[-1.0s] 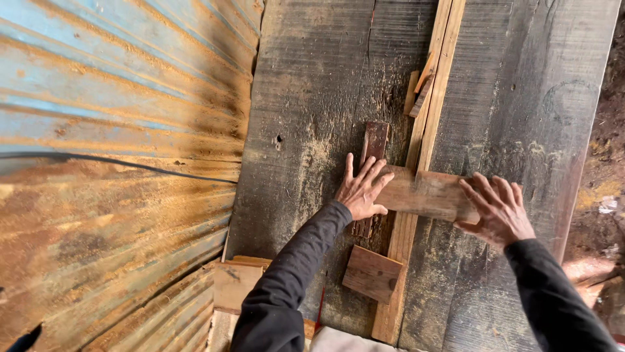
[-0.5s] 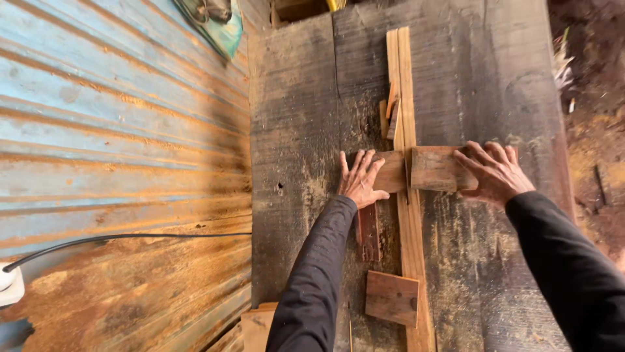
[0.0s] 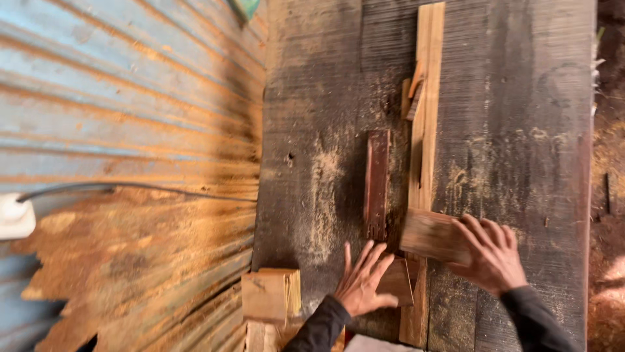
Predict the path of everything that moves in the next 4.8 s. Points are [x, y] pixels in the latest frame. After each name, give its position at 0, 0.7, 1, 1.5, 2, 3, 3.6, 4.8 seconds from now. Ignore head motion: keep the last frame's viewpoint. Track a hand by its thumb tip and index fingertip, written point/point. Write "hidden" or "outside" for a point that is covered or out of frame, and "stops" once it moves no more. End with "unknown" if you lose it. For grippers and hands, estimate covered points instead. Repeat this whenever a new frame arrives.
brown wooden board: [439, 238] [422, 229] [423, 202] [433, 186] [444, 162] [516, 334] outside hidden
stack of square wood pieces: [400, 288] [400, 288] [400, 288] [400, 288] [400, 288] [394, 292] [396, 299] [410, 327]
left hand: [398, 305]/[392, 260] [394, 256]/[393, 215] [397, 230]/[395, 189] [408, 215]/[404, 170] [414, 197]/[411, 150] [389, 305]/[400, 263] [394, 319]/[400, 273] outside/[404, 326]
right hand: [451, 273]/[459, 223] [451, 246]/[463, 228] [455, 220]/[464, 206] [462, 201]/[467, 193] [471, 179]/[472, 174] outside outside outside

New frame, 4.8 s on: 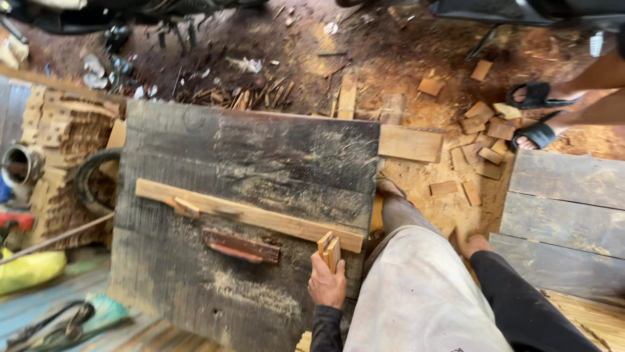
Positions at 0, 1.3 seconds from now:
right hand: [456, 234]/[469, 249] [441, 218]/[446, 207]

